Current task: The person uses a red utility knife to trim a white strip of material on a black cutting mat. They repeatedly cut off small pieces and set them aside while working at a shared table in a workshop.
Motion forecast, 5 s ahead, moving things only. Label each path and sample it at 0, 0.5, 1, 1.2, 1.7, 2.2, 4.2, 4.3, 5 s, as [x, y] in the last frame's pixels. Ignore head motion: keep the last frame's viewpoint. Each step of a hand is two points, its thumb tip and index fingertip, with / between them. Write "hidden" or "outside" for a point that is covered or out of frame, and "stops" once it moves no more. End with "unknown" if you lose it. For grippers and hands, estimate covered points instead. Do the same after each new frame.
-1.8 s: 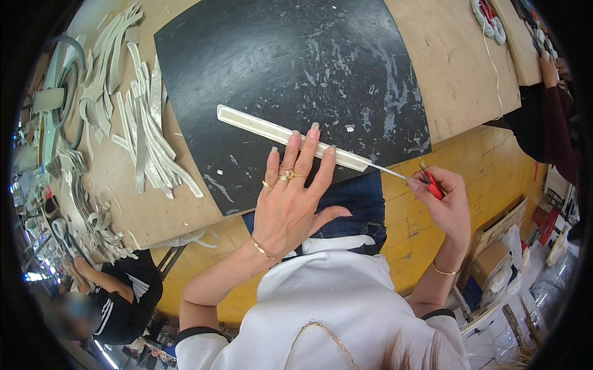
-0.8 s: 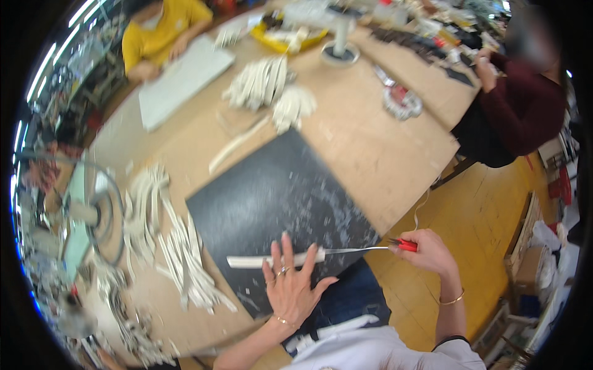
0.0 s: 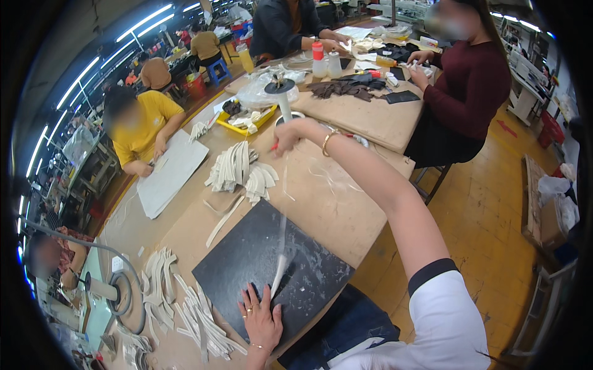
red thread snips: [275, 146] [303, 228] [301, 272] [293, 271] [291, 272] [295, 273] [474, 236] [475, 237] [326, 279]
cream strip with taped edges: [273, 289] [267, 313] [273, 315] [273, 316] [274, 315] [275, 316] hidden hidden hidden
cream strip with grey back: [221, 212] [221, 212] [221, 212] [221, 212] [221, 212] [221, 212] [213, 214] [211, 214] [270, 280]
thin white tape: [284, 199] [280, 238] [280, 238] [280, 238] [282, 245] [283, 244] [384, 241] [386, 247] [302, 283]
left hand: [280, 307]/[264, 287] [301, 320]/[266, 302] [311, 300]/[281, 282] [313, 301]/[281, 282] [313, 301]/[282, 282] [312, 301]/[283, 281] [213, 219]/[213, 218] [207, 222]/[208, 221] [302, 288]/[299, 277]
right hand: [275, 164]/[284, 153] [296, 234]/[298, 222] [295, 278]/[284, 267] [292, 278]/[280, 268] [292, 278]/[276, 269] [296, 278]/[280, 270] [448, 249]/[452, 251] [455, 255]/[459, 256] [310, 288]/[312, 282]

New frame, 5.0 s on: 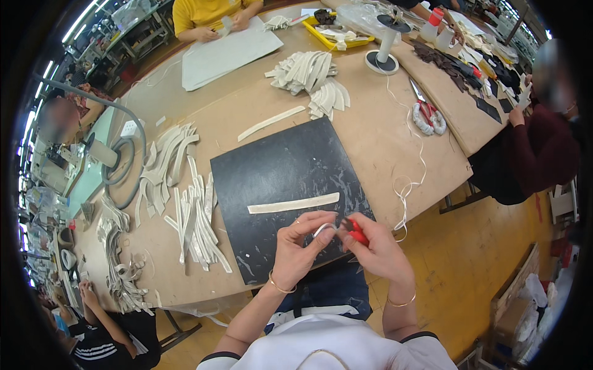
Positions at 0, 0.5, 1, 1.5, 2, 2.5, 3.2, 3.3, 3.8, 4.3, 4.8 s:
red thread snips: [357, 234] [406, 284] [397, 267] [404, 267] [412, 80] [382, 57] [405, 71] [424, 85] [512, 281] [467, 277] [370, 256]
thin white tape: [334, 228] [320, 268] [313, 274] [332, 270] [418, 161] [259, 275] [426, 158] [432, 173] [472, 256] [376, 292] [316, 269]
left hand: [331, 232]/[332, 219] [211, 230]/[220, 237] [143, 237]/[146, 228] [196, 240]/[201, 248] [212, 252]/[213, 257] [149, 262]/[151, 261] [123, 255]/[127, 254] [119, 256]/[123, 253] [120, 215]/[125, 211] [220, 243]/[223, 242] [307, 262]/[305, 254]
right hand: [338, 236]/[341, 230] [394, 284]/[390, 282] [396, 270]/[399, 265] [400, 264]/[401, 257] [403, 79]/[410, 85] [381, 59]/[388, 60] [401, 72]/[404, 76] [420, 89]/[422, 94] [507, 274]/[506, 284] [477, 327]/[476, 334] [336, 262]/[332, 238]

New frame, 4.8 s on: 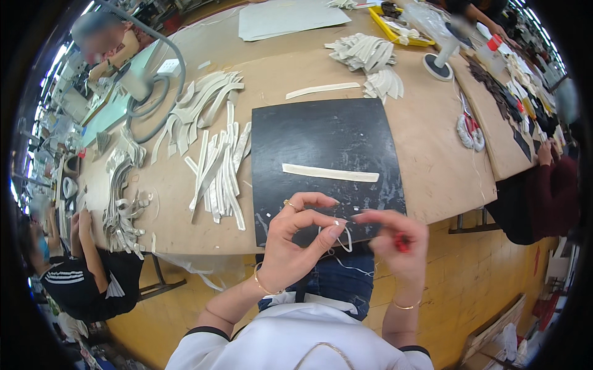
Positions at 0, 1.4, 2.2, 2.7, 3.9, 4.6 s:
red thread snips: [401, 242] [456, 235] [334, 241] [335, 233] [322, 215] [322, 215]
cream strip with grey back: [331, 174] [329, 183] [317, 207] [317, 207] [313, 211] [317, 213]
thin white tape: [347, 242] [386, 240] [314, 241] [292, 227] [296, 206] [299, 208]
left hand: [340, 232]/[339, 223] [334, 231]/[323, 190] [303, 242]/[306, 236] [283, 222]/[290, 209] [280, 211]/[278, 203] [284, 222]/[285, 204]
right hand: [365, 241]/[369, 214] [429, 242]/[429, 238] [309, 251]/[308, 243] [301, 241]/[302, 239] [309, 212]/[312, 216] [309, 212]/[312, 217]

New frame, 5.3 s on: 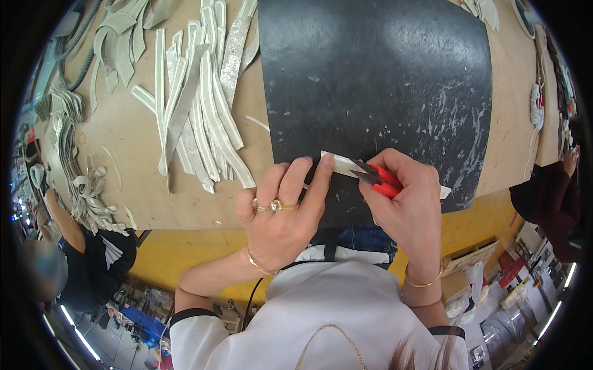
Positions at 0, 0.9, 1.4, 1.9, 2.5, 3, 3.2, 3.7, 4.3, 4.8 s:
red thread snips: [378, 179] [440, 210] [471, 214] [464, 217] [469, 224] [466, 293] [494, 292] [474, 285] [385, 149] [370, 157]
cream strip with grey back: [382, 178] [388, 177] [386, 177] [372, 175] [368, 169] [365, 167] [365, 166] [365, 166] [358, 162] [351, 157]
thin white tape: [346, 160] [379, 174] [404, 182] [393, 182] [429, 200] [402, 206] [408, 214] [402, 201] [344, 148] [348, 157]
left hand: [308, 186]/[322, 160] [340, 204]/[338, 166] [338, 192]/[331, 154] [351, 207]/[345, 159] [350, 218]/[336, 152] [367, 213]/[364, 166] [367, 221]/[362, 178] [374, 213]/[370, 164] [375, 212]/[370, 172] [373, 214]/[367, 176]
right hand: [364, 179]/[374, 176] [416, 204]/[420, 202] [449, 204]/[449, 211] [443, 209]/[446, 214] [446, 220]/[447, 216] [446, 292]/[444, 286] [464, 301]/[463, 288] [452, 286]/[449, 277] [351, 157]/[389, 163] [352, 165]/[365, 150]

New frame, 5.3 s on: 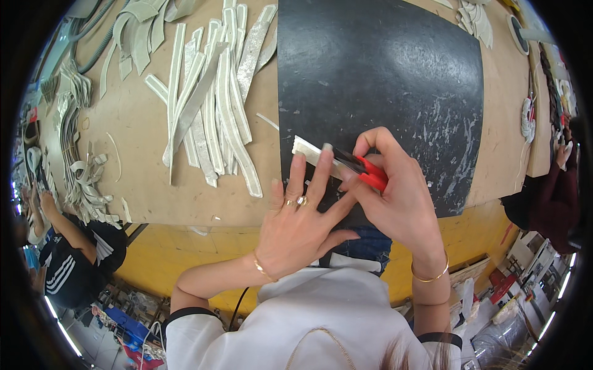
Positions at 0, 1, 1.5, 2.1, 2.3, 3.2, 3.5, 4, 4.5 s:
red thread snips: [364, 169] [434, 217] [443, 223] [448, 222] [450, 222] [440, 208] [440, 209] [439, 205] [434, 210]
cream strip with grey back: [346, 173] [350, 178] [349, 178] [350, 179] [348, 178] [346, 182] [347, 185] [344, 184] [340, 183]
thin white tape: [341, 165] [375, 186] [381, 190] [388, 192] [390, 191] [397, 190] [399, 190] [394, 186] [398, 189]
left hand: [348, 229]/[354, 191] [338, 216]/[333, 165] [350, 229]/[355, 177] [358, 240]/[356, 174] [358, 241]/[354, 172] [373, 244]/[377, 183] [380, 244]/[382, 185] [388, 241]/[404, 191] [386, 239]/[393, 201]
right hand: [350, 173]/[364, 156] [417, 212]/[431, 202] [422, 216]/[439, 209] [427, 213]/[443, 207] [431, 212]/[449, 207] [427, 205]/[443, 200] [428, 206]/[444, 200] [428, 205]/[446, 193] [428, 208]/[443, 198]

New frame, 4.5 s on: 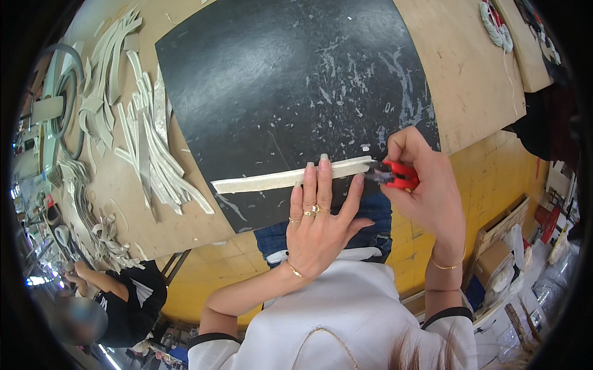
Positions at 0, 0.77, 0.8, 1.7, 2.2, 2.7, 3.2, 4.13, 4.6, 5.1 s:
red thread snips: [395, 175] [429, 199] [423, 198] [411, 157] [408, 167] [384, 170] [374, 166] [397, 174] [391, 172] [407, 139]
cream strip with grey back: [293, 178] [292, 182] [291, 182] [293, 180] [293, 175] [286, 169] [283, 164] [286, 171] stops
thin white tape: [350, 165] [353, 179] [353, 179] [374, 158] [354, 169] [342, 171] [338, 166] [354, 171] [346, 170] [367, 125]
left hand: [366, 221]/[355, 178] [375, 219]/[348, 174] [374, 218]/[348, 174] [383, 203]/[354, 163] [367, 213]/[352, 173] [349, 226]/[352, 183] [359, 237]/[346, 181] [361, 224]/[331, 172] [367, 217]/[353, 173] [350, 183]/[339, 135]
right hand: [389, 175]/[399, 158] [397, 186]/[417, 169] [397, 192]/[418, 177] [398, 159]/[414, 141] [386, 172]/[397, 159] [353, 178]/[372, 170] [352, 175]/[363, 168] [373, 178]/[392, 181] [374, 177]/[398, 182] [394, 142]/[398, 128]

